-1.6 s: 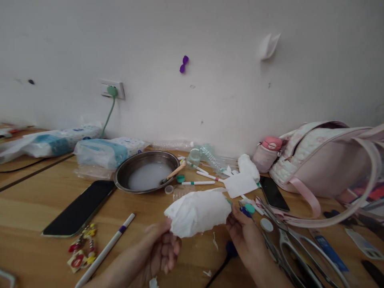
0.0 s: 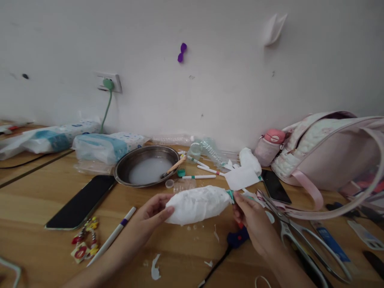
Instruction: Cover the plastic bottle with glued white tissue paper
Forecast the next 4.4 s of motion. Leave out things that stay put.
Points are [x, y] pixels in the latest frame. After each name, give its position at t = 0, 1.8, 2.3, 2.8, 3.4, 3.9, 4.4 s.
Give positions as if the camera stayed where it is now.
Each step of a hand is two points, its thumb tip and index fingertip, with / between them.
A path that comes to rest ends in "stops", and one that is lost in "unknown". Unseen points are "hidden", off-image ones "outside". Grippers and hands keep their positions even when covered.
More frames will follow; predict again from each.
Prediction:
tissue-covered plastic bottle: [199, 205] [205, 202] [204, 203] [201, 227] [216, 211] [212, 224] [207, 241]
white tissue sheet: hidden hidden [94, 142] [122, 174] [201, 266] [226, 261] outside
left hand: [176, 206]/[176, 199] [167, 197]/[167, 199] [92, 142]/[90, 149] unknown
right hand: [234, 192]/[235, 206] [243, 190]/[242, 204] [241, 187]/[239, 201] [236, 190]/[237, 208] [224, 202]/[228, 218] [222, 204]/[227, 219] [222, 204]/[230, 221]

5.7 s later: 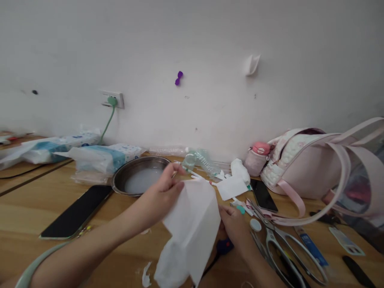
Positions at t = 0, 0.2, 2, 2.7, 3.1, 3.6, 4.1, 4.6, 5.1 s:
tissue-covered plastic bottle: [185, 246] [186, 233] [186, 231] [181, 242] [187, 240] [184, 227] [199, 207] [199, 203] [200, 199]
white tissue sheet: [195, 224] [184, 211] [186, 235] [176, 247] [187, 242] [186, 226] [197, 208] [198, 204] [199, 201]
left hand: [180, 181]/[180, 178] [162, 198]/[161, 199] [192, 239]/[193, 202] unknown
right hand: [214, 205]/[219, 220] [216, 201]/[220, 218] [214, 225]/[215, 203] [204, 257]/[191, 205] [229, 208]/[216, 209] [206, 214]/[208, 231] [230, 196]/[227, 200] [231, 193]/[230, 197] [231, 193]/[230, 196]

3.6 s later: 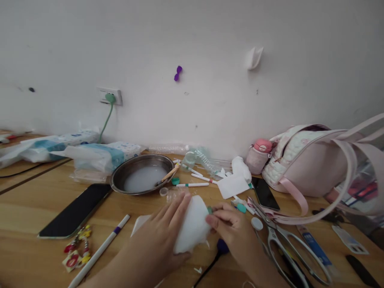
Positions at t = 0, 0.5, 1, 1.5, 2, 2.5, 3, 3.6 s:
tissue-covered plastic bottle: [183, 228] [199, 207] [199, 203] [201, 199] [200, 195] [199, 191] [199, 193] [200, 200]
white tissue sheet: [186, 226] [198, 208] [198, 204] [199, 200] [199, 194] [196, 190] [197, 192] [194, 203]
left hand: [178, 247]/[193, 196] [180, 227]/[185, 189] [182, 215]/[182, 183] unknown
right hand: [206, 215]/[209, 232] [231, 195]/[228, 199] [233, 192]/[231, 197] [232, 192]/[231, 195] [233, 193]/[232, 197] [230, 195]/[226, 201] [229, 196]/[226, 201] [233, 194]/[229, 199]

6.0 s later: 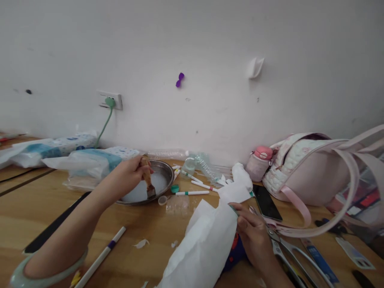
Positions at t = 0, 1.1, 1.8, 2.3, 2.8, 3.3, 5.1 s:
tissue-covered plastic bottle: [201, 246] [201, 250] [204, 253] [209, 254] [209, 255] [219, 250] [205, 247]
white tissue sheet: [201, 246] [201, 248] [204, 251] [209, 254] [210, 255] [220, 246] [203, 247]
wooden-handled paintbrush: [148, 176] hidden [154, 168] [185, 192] [185, 199] [173, 226] hidden
right hand: [237, 217]/[229, 215] [237, 217]/[229, 218] [237, 220]/[228, 220] [240, 223]/[228, 219] [243, 215]/[234, 208] [246, 211]/[236, 204] [239, 212]/[234, 207]

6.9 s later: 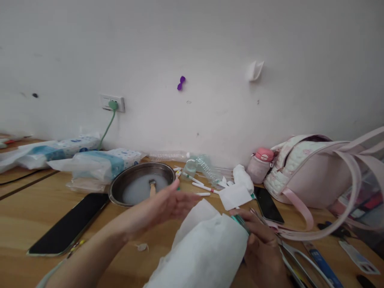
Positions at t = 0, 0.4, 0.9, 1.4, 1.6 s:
tissue-covered plastic bottle: [203, 256] [208, 254] [212, 259] [220, 264] [220, 264]
white tissue sheet: [201, 252] [207, 251] [212, 259] [220, 265] [220, 266]
left hand: [180, 180]/[206, 197] [210, 217]/[223, 229] [217, 259]/[222, 263] [219, 260]/[225, 268] [218, 275]/[231, 272]
right hand: [251, 235]/[236, 229] [248, 232]/[236, 224] [238, 240]/[229, 239] [245, 249]/[234, 245] [243, 251]/[233, 249]

